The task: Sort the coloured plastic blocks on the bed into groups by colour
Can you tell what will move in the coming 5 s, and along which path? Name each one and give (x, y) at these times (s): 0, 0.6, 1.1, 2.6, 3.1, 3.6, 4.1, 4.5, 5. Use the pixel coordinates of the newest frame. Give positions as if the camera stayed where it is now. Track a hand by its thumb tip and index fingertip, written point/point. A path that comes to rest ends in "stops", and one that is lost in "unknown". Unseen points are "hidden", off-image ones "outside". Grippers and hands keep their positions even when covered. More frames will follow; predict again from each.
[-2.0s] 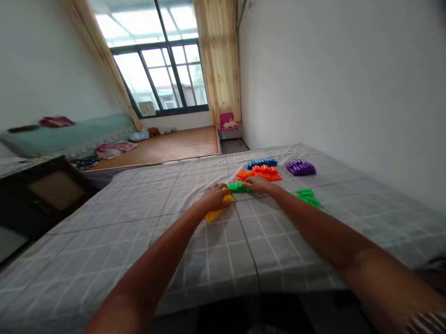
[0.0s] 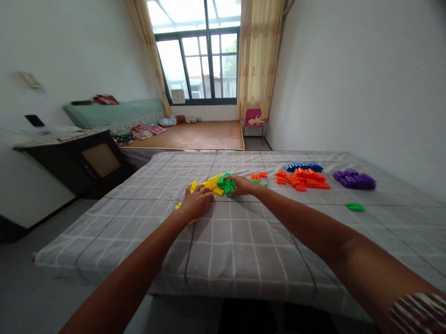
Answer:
yellow plastic blocks: (208, 188) (185, 196) stops
large bunch of green blocks: (227, 185) (246, 180) (231, 185) stops
purple plastic blocks: (354, 180) (354, 180) hidden (230, 196) (244, 203) stops
orange plastic blocks: (302, 180) (302, 180) (304, 176) (248, 172) (257, 166) (257, 166) (257, 166) (257, 166) hidden
blue plastic blocks: (304, 168) (304, 168) (304, 168) (304, 168) (304, 168) (304, 168) (302, 165) (283, 169) (227, 178)
single green block: (355, 207) (355, 207) (355, 207) (355, 207) (355, 207) (309, 182) (280, 166) (268, 168) (252, 171)
single purple block: hidden hidden (394, 193) (394, 193) (365, 181) (342, 172) hidden hidden hidden
left hand: (210, 202)/(215, 201) (231, 183)/(232, 180) (316, 187)/(322, 179) (212, 182)/(213, 177) (285, 188)/(291, 181) (333, 197)/(337, 200) (279, 171)/(282, 165) (266, 178)/(272, 170) (216, 181)/(218, 171)
right hand: (232, 197)/(223, 180) (274, 160)/(269, 159) unknown

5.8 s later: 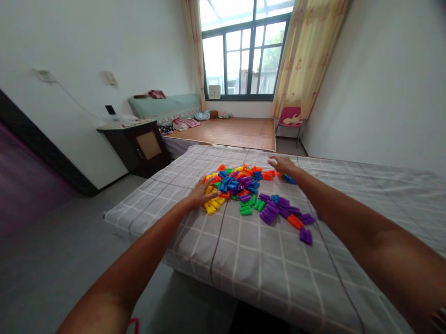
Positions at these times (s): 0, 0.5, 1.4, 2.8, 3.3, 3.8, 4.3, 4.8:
heap of mixed-colour blocks: hidden (266, 194) (260, 197) (292, 204) (294, 206) (293, 208) (309, 209) (314, 200)
left hand: (219, 193)/(215, 178) (272, 198)/(272, 185) (236, 170)/(233, 168) (273, 191)/(273, 188) (260, 161)/(260, 160) (262, 165)/(260, 169) (315, 199)/(317, 192) (331, 227)/(341, 221)
right hand: (267, 163)/(267, 159) (276, 177)/(274, 174) (249, 165)/(249, 166) (318, 197)/(312, 189) (336, 189)/(322, 186) (332, 191)/(320, 190) (341, 188)/(324, 185) (349, 192)/(334, 194)

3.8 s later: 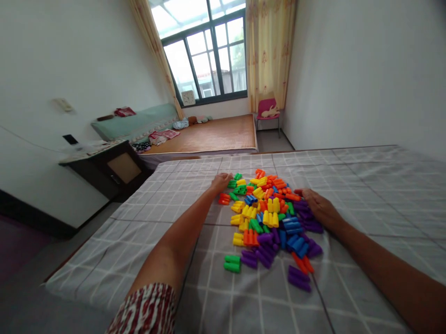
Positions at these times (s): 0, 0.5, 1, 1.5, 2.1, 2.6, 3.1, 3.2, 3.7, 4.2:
heap of mixed-colour blocks: (270, 219) (277, 220) (274, 207) (268, 208) (270, 205) (266, 202) (264, 201) (262, 200) (264, 202) (260, 201)
left hand: (233, 175)/(233, 180) (280, 216)/(284, 205) (306, 243)/(315, 233) (248, 262)/(246, 221) (255, 216)/(263, 200) (293, 257)/(300, 244) (258, 188)/(255, 186) (264, 184)/(257, 181) (301, 201)/(295, 194) (300, 254)/(302, 240)
right hand: (304, 194)/(294, 193) (311, 192)/(296, 189) (321, 192)/(308, 194) (309, 211)/(303, 194) (297, 216)/(291, 194) (306, 216)/(295, 196) (292, 225)/(282, 208) (292, 222)/(285, 207) (297, 237)/(286, 219) (312, 201)/(305, 194)

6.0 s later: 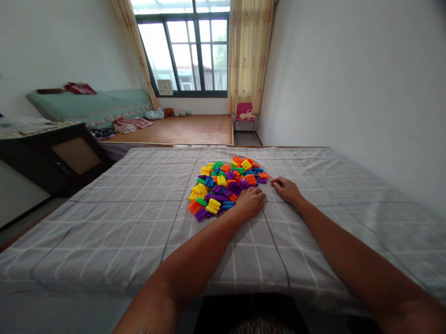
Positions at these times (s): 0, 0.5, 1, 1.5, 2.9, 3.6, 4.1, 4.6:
orange block: (263, 174) (277, 174) (289, 173) hidden (290, 174) (289, 175) (286, 171) (286, 171)
left hand: (266, 200)/(266, 199) (264, 204)/(266, 198) (264, 203)/(266, 197) (264, 204)/(267, 199) (264, 203)/(267, 197) (263, 203)/(267, 197) (267, 201)/(267, 192) (265, 197)/(264, 187)
right hand: (274, 185)/(270, 184) (251, 182)/(250, 177) (291, 177)/(288, 172) (271, 174)/(270, 176) (292, 170)/(296, 167) (289, 170)/(290, 169) (295, 168)/(299, 166) (286, 164)/(289, 160)

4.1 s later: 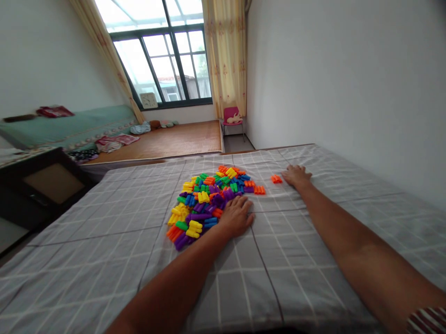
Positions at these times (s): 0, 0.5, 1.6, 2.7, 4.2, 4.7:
orange block: hidden hidden hidden hidden (232, 169) (245, 165)
left hand: (254, 216)/(254, 205) (252, 211)/(251, 198) (243, 209)/(245, 196) (243, 218)/(246, 209) stops
right hand: (283, 171)/(287, 168) (273, 169)/(276, 163) (277, 168)/(280, 164) (265, 178)/(264, 173) (235, 166)/(232, 166) (248, 165)/(247, 162)

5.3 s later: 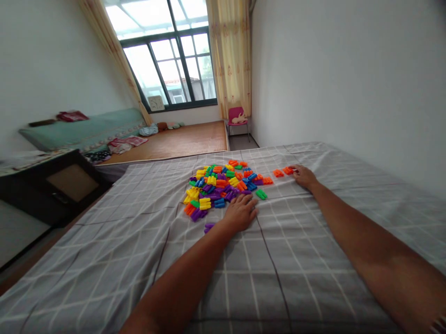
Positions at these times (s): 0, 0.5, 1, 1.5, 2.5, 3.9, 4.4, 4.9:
left hand: (257, 211)/(258, 202) (251, 212)/(258, 203) (252, 217)/(258, 214) (254, 216)/(260, 210) (243, 203)/(250, 203) (252, 210)/(255, 202) stops
right hand: (294, 173)/(287, 168) (294, 172)/(286, 166) (287, 175)/(284, 167) (277, 177)/(274, 171) (249, 180)/(246, 178) (296, 172)/(294, 166) (275, 172)/(270, 167) (260, 184)/(258, 176)

